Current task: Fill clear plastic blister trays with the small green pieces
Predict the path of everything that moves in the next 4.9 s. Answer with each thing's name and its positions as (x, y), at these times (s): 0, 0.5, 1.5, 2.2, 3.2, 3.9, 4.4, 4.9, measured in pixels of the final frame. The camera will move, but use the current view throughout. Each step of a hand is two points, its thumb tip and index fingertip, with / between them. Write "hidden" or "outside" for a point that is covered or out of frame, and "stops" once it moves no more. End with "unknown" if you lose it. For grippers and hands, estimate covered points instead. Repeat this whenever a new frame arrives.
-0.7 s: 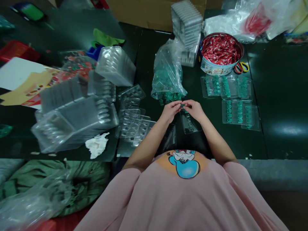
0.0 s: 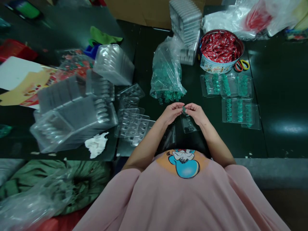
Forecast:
left hand: (184, 110)/(183, 105) (183, 109)/(183, 101) (184, 115)/(188, 112) (184, 114)/(188, 112) (186, 115)/(188, 115) (186, 115)/(188, 113) (183, 115)/(186, 112) (182, 113)/(184, 110)
right hand: (184, 111)/(185, 108) (188, 107)/(189, 107) (192, 113)/(190, 113) (195, 112)/(190, 110) (195, 109)/(192, 111) (194, 110)/(192, 111) (190, 115)/(186, 112) (189, 115)/(185, 112)

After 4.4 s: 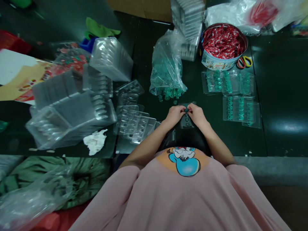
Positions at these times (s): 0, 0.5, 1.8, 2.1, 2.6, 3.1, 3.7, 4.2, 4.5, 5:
small green piece: hidden hidden hidden hidden hidden hidden hidden (161, 100) (174, 104) (181, 109)
left hand: (184, 112)/(186, 110) (182, 110)/(185, 107) (189, 110)/(187, 107) (190, 110)/(190, 106) (190, 115)/(191, 111) (189, 117)/(191, 115) (189, 118)/(191, 115) (161, 103)/(164, 101) (173, 106)/(174, 103) (180, 108)/(180, 106)
right hand: (191, 112)/(187, 110) (190, 112)/(186, 109) (189, 109)/(190, 110) (191, 108)/(192, 110) (197, 108)/(198, 109) (197, 109)/(197, 110) (195, 111)/(195, 111) (194, 111)/(194, 111) (191, 110)/(190, 109) (183, 111)/(183, 108)

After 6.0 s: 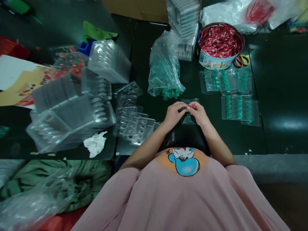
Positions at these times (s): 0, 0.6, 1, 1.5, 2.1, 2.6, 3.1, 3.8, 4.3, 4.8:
small green piece: hidden hidden (170, 108) (170, 108) (171, 107) (173, 108) (177, 110) (184, 113) (189, 120) (189, 118)
left hand: (187, 109)/(189, 107) (189, 108)/(190, 104) (188, 112)/(191, 109) (188, 113)/(191, 110) (172, 108)/(173, 106) (173, 110)/(174, 106) (174, 110)/(173, 110) (184, 115)/(184, 111) (189, 122)/(190, 119) (190, 121)/(191, 120)
right hand: (187, 107)/(189, 107) (191, 104)/(194, 103) (197, 104)/(198, 104) (195, 108)/(195, 107) (188, 110)/(188, 110) (193, 103)/(191, 105) (63, 42)/(77, 51) (199, 110)/(197, 107) (200, 113)/(198, 110) (200, 113)/(198, 110)

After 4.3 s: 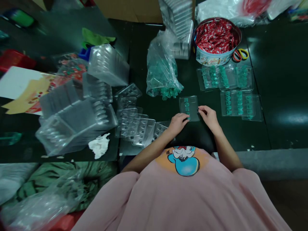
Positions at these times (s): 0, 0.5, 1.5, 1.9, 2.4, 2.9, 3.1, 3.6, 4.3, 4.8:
clear plastic blister tray: (189, 108) (189, 108) (213, 105) stops
clear plastic blister tray: hidden hidden (166, 137) (164, 135) (182, 115) (182, 118) stops
small green piece: hidden hidden hidden hidden hidden (166, 101) (168, 100) (175, 99) (175, 104) (176, 103)
left hand: (188, 120)/(190, 117) (189, 119)/(191, 118) (173, 122)/(175, 119) (158, 125)/(163, 124) (165, 103)/(167, 101) (164, 104)/(166, 102) (166, 102)/(167, 99) (173, 99)/(174, 98) (175, 100)/(173, 102) (174, 104)/(176, 104)
right hand: (199, 111)/(197, 108) (199, 111)/(197, 108) (220, 104)/(216, 102) (171, 127)/(168, 125) (188, 102)/(185, 103) (170, 101)/(165, 98) (170, 101)/(166, 98) (175, 101)/(174, 98) (176, 104)/(175, 103) (178, 104)/(179, 104)

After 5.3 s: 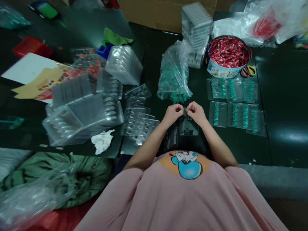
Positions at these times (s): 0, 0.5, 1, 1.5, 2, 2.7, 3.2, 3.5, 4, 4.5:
left hand: (183, 111)/(183, 112) (186, 112)/(184, 112) (182, 113)/(183, 115) (183, 110)/(183, 112) (188, 112)/(189, 105) (186, 110)/(187, 106) (187, 113)/(190, 111) (188, 115)/(191, 113) (186, 115)/(189, 112) (184, 115)/(186, 113)
right hand: (187, 111)/(189, 110) (188, 112)/(189, 110) (188, 114)/(188, 112) (187, 111)/(188, 110) (189, 108)/(189, 108) (195, 107)/(196, 107) (196, 108)/(196, 108) (194, 110)/(194, 110) (193, 112)/(192, 112) (186, 113)/(184, 113)

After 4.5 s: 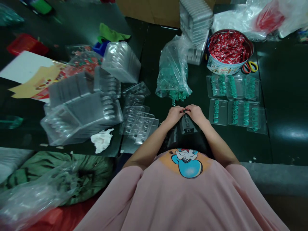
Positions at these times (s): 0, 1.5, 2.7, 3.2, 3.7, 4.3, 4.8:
small green piece: hidden (182, 108) (184, 109) (188, 110) (188, 110) (187, 113) (186, 115)
left hand: (183, 113)/(186, 111) (180, 109)/(179, 106) (182, 113)/(182, 107) (182, 112)/(187, 112) (187, 110)/(187, 110) (184, 114)/(186, 111) (183, 114)/(187, 114)
right hand: (186, 112)/(184, 111) (185, 110)/(183, 107) (187, 111)/(184, 111) (190, 110)/(192, 108) (189, 111)/(187, 110) (189, 113)/(188, 115) (189, 114)/(188, 115)

